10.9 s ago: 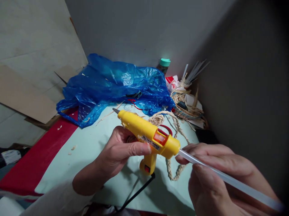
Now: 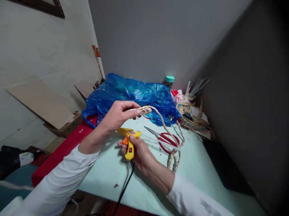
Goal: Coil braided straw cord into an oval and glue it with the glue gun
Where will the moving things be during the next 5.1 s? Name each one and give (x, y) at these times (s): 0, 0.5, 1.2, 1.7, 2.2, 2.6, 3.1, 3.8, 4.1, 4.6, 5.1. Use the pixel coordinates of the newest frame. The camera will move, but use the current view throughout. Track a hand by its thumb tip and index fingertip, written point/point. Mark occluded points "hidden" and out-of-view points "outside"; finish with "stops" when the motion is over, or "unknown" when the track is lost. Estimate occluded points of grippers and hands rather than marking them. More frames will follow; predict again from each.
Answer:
yellow hot glue gun: (130, 138) (130, 136) (132, 144) stops
long translucent glue stick: (156, 143) (157, 141) (153, 137) (153, 137) (153, 137) (153, 137) (153, 137) (153, 137) (153, 137) hidden hidden
braided straw cord with oval coil: (144, 110) (144, 117) (148, 126) (149, 130) (149, 128) (149, 126) (150, 126) (150, 127) (149, 128) (150, 132) (151, 135)
left hand: (143, 111)/(143, 114) (145, 118)/(146, 117) (147, 126)/(151, 127) (147, 129)/(151, 129) (147, 128)/(149, 127) (146, 126)/(147, 125) (147, 126)/(147, 125) (149, 127)/(149, 128) (150, 127)/(150, 127) (150, 129)/(151, 128) (152, 131)/(153, 133)
right hand: (129, 132)/(123, 137) (125, 133)/(124, 138) (167, 129)/(162, 122) (170, 135)/(163, 127) (168, 135)/(162, 129) (164, 135)/(160, 129) (160, 135)/(160, 130) (160, 135)/(157, 129) (159, 135)/(155, 128) (160, 137)/(157, 126) (161, 140)/(157, 127)

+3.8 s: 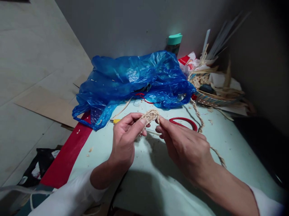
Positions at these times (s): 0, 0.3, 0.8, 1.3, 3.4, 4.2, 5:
braided straw cord with oval coil: (148, 119) (147, 120) (148, 125) (151, 129) (153, 127) (155, 133) (157, 131)
left hand: (147, 119)/(147, 120) (147, 119)/(148, 119) (149, 121)/(151, 120) (152, 124)/(155, 126) unknown
right hand: (165, 128)/(159, 120) (163, 128)/(156, 119) (165, 132)/(159, 116) (166, 135)/(158, 117) (162, 134)/(150, 116) (166, 139)/(147, 121) (162, 133)/(153, 119)

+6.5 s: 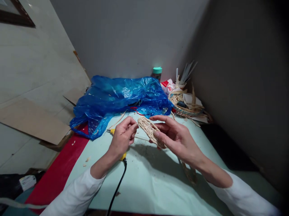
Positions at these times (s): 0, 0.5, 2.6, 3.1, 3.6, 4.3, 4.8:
yellow hot glue gun: (122, 156) (122, 156) (122, 156) (122, 156) (124, 145) (136, 158) (147, 146)
long translucent glue stick: (144, 139) (144, 139) (144, 139) (144, 139) (155, 142) (164, 144) (179, 135)
braided straw cord with oval coil: (150, 131) (153, 126) (131, 133) (127, 117) (139, 135) (134, 130) (127, 121)
left hand: (142, 123)/(136, 129) (136, 122)/(132, 130) (124, 121)/(122, 119) (116, 117)/(115, 115) (126, 123)/(125, 121) (120, 119)/(120, 117) (115, 117)/(114, 115)

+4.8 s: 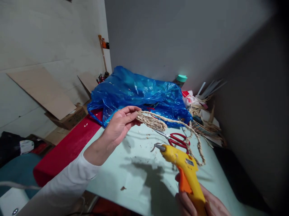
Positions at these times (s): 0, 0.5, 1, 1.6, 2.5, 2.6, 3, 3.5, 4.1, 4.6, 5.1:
yellow hot glue gun: (165, 151) (182, 143) (200, 133) (202, 139) (198, 138) (198, 139) (197, 139) (192, 139) (190, 139) (184, 138) (189, 135)
long translucent glue stick: (196, 151) (223, 147) (259, 142) (235, 144) (236, 146) (236, 147) (233, 147) (226, 146) (221, 147) (214, 146) (222, 152)
braided straw cord with oval coil: (152, 121) (156, 127) (149, 123) (158, 140) (143, 134) (144, 137) (155, 139) (145, 138) (154, 149) stops
left hand: (141, 113)/(140, 111) (145, 116)/(143, 114) (142, 118)/(141, 117) (146, 128)/(149, 125) (135, 124)/(140, 119) (136, 125)/(140, 123) (150, 126)/(148, 120) (141, 124)/(142, 119) (150, 132)/(151, 126) (156, 133)/(155, 132) (151, 130)/(148, 130)

